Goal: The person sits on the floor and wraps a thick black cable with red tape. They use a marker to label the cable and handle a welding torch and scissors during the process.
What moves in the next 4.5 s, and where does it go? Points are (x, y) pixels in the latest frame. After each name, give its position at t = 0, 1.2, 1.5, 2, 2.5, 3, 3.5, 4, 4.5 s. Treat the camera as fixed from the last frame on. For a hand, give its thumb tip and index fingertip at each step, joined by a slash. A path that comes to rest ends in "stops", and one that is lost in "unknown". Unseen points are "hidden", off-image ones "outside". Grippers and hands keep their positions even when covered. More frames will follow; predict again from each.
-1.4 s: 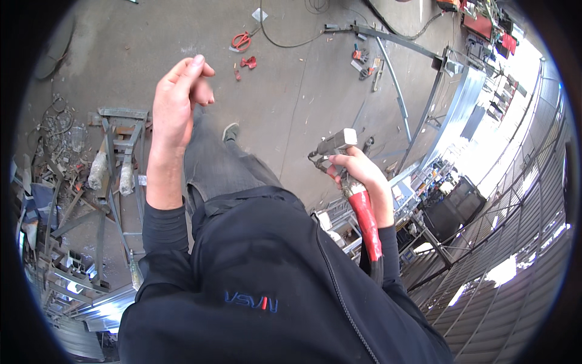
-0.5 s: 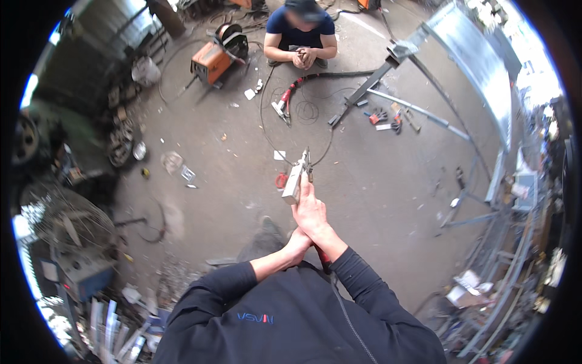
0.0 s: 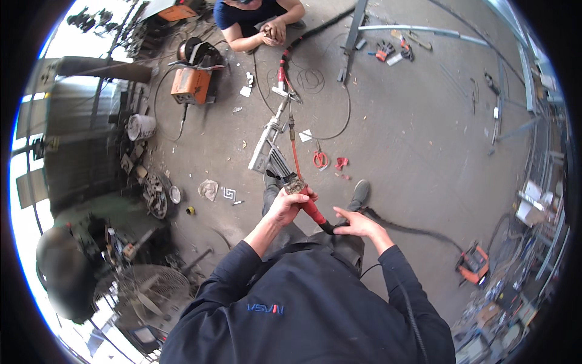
welding torch with red grip and thick black cable: (284, 173) (274, 149) (276, 151) (277, 153) (259, 145) (244, 131) (247, 136) stops
crumpled red tape scrap: (342, 163) (342, 163) (342, 163) (342, 163) (342, 163) (342, 163) (353, 160) (344, 166) (299, 157)
left hand: (306, 199)/(306, 188) (284, 157)/(280, 159) (286, 158)/(282, 161) (285, 159)/(281, 162) (265, 153)/(268, 153) (245, 130)/(249, 134) (247, 138)/(252, 140) (249, 140)/(245, 149) (302, 154)/(303, 153)
right hand: (336, 231)/(336, 210) (293, 195)/(299, 197) (296, 197)/(300, 197) (296, 197)/(300, 199) (283, 191)/(286, 184) (302, 163)/(306, 157) (351, 165)/(354, 163) (340, 171)/(343, 170) (314, 157)/(318, 150)

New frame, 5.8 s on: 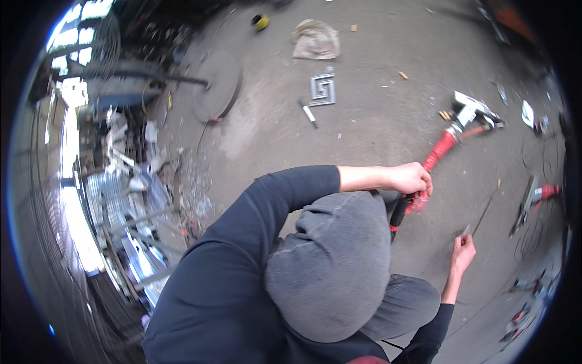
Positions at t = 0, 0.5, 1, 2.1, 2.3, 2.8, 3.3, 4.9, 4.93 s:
crumpled red tape scrap: (418, 200) (318, 160) hidden hidden hidden hidden hidden hidden hidden
black and white marker: (308, 114) (308, 114) (308, 114) (451, 196) (509, 158) (474, 107) (475, 106) (471, 225) (477, 226)
square clear plastic bag: (466, 234) (327, 149) (204, 166) (204, 166) (204, 166) (204, 166) (204, 166) hidden hidden
left hand: (422, 189)/(425, 197) (316, 150)/(323, 142) (283, 142)/(278, 147) (425, 190)/(412, 184) (405, 188)/(385, 189) (402, 192)/(384, 189) (405, 193)/(387, 191) (461, 224)/(456, 210) (468, 223)/(463, 208)
right hand: (460, 239)/(461, 240) (384, 174)/(383, 157) (423, 204)/(423, 199) (468, 182)/(453, 189) (514, 150)/(508, 146) (469, 99)/(468, 98) (470, 99)/(469, 98) (485, 227)/(478, 222) (489, 229)/(483, 219)

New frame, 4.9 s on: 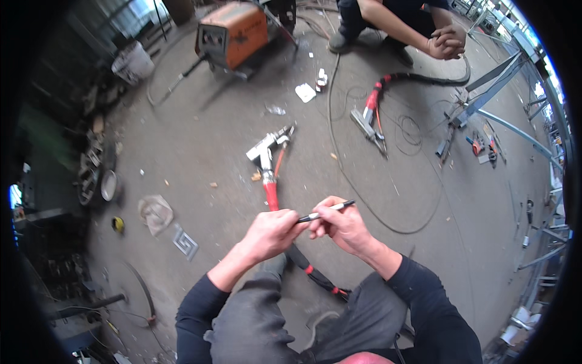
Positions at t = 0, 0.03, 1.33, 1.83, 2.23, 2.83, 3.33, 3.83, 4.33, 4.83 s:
black and white marker: (325, 211) (329, 205) (227, 20) hidden hidden hidden hidden hidden hidden hidden
small whitish plastic bag: (305, 92) (305, 92) (305, 92) (305, 92) (305, 92) (305, 92) (299, 89) (406, 274) (316, 358) (270, 351)
left hand: (304, 225)/(291, 225) (309, 218)/(296, 217) (224, 22)/(212, 21) (381, 259)/(405, 250) (356, 199)/(370, 183) (272, 111)/(263, 107) (292, 88)/(286, 84) (404, 257)/(412, 254) (351, 347)/(353, 346) (342, 343)/(345, 340)
right hand: (319, 205)/(313, 209) (324, 201)/(317, 202) (404, 262)/(404, 261) (390, 232)/(378, 226) (418, 291)/(403, 279) (412, 290)/(404, 283) (415, 292)/(409, 285) (402, 319)/(418, 308) outside (297, 362)/outside

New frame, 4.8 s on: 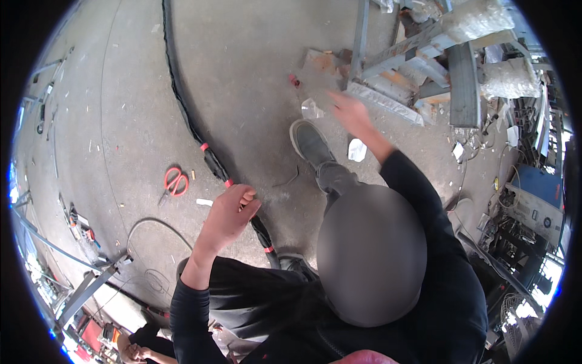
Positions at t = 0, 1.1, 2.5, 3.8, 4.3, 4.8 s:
red-handled scissors: (174, 183) (174, 183) (174, 183) (188, 179) (195, 187) (238, 321)
left hand: (257, 201)/(252, 193) (230, 205)/(223, 187) (206, 194)/(199, 183) (184, 191)/(181, 194) (203, 188)/(208, 186) (252, 314)/(267, 308)
right hand: (336, 110)/(335, 95) (427, 131)/(429, 121) (367, 115)/(365, 114) (315, 227)/(293, 210) (254, 217)/(262, 203) (370, 220)/(364, 201)

